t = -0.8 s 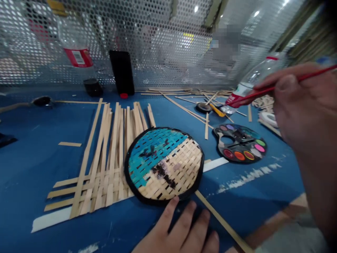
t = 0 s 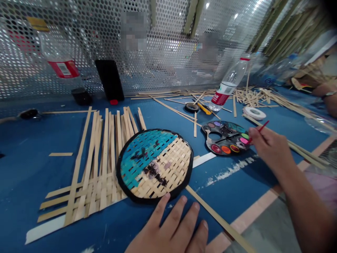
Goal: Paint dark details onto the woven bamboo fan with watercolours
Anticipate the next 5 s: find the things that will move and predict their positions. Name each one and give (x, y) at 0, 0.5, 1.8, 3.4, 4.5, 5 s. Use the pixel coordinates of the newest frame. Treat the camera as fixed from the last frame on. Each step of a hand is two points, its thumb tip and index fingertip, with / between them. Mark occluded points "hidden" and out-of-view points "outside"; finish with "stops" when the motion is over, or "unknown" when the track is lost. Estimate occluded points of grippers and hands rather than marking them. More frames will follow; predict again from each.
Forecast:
thin red paintbrush: (257, 133) (263, 137) (268, 135) (271, 136) hidden hidden
left hand: (198, 252)/(206, 227) outside/(205, 226) outside/(206, 228) outside/(206, 227) (173, 196)/(174, 182) (118, 101)/(112, 102)
right hand: (249, 131)/(254, 142) (260, 130)/(257, 144) (262, 130)/(257, 141) (265, 129)/(257, 141) (254, 91)/(261, 85) (219, 87)/(237, 78)

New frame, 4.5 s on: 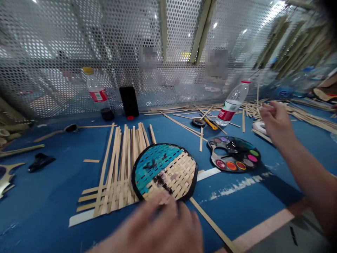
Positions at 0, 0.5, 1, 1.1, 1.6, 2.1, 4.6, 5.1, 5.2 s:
thin red paintbrush: hidden hidden (250, 87) (247, 82) (189, 128) (184, 135) hidden (70, 156) (70, 155)
clear water bottle with red and white label: (232, 105) (233, 103) (230, 93) (227, 92) (172, 150) (170, 153) (229, 114) hidden hidden
red bottle cap: (131, 118) (130, 118) (130, 117) (134, 127) (139, 172) (140, 171) (82, 171) (79, 170) (80, 169)
left hand: (175, 199)/(177, 189) (135, 117)/(130, 117) (135, 121)/(133, 118) (139, 131)/(137, 127) (145, 177)/(142, 171) (142, 176)/(142, 169) (86, 172)/(85, 166) (82, 174)/(82, 171) (82, 174)/(83, 171)
right hand: (257, 110)/(265, 103) (224, 105)/(242, 96) (220, 103)/(235, 88) (215, 105)/(228, 86) (180, 155)/(171, 132) (179, 154)/(166, 140) unknown

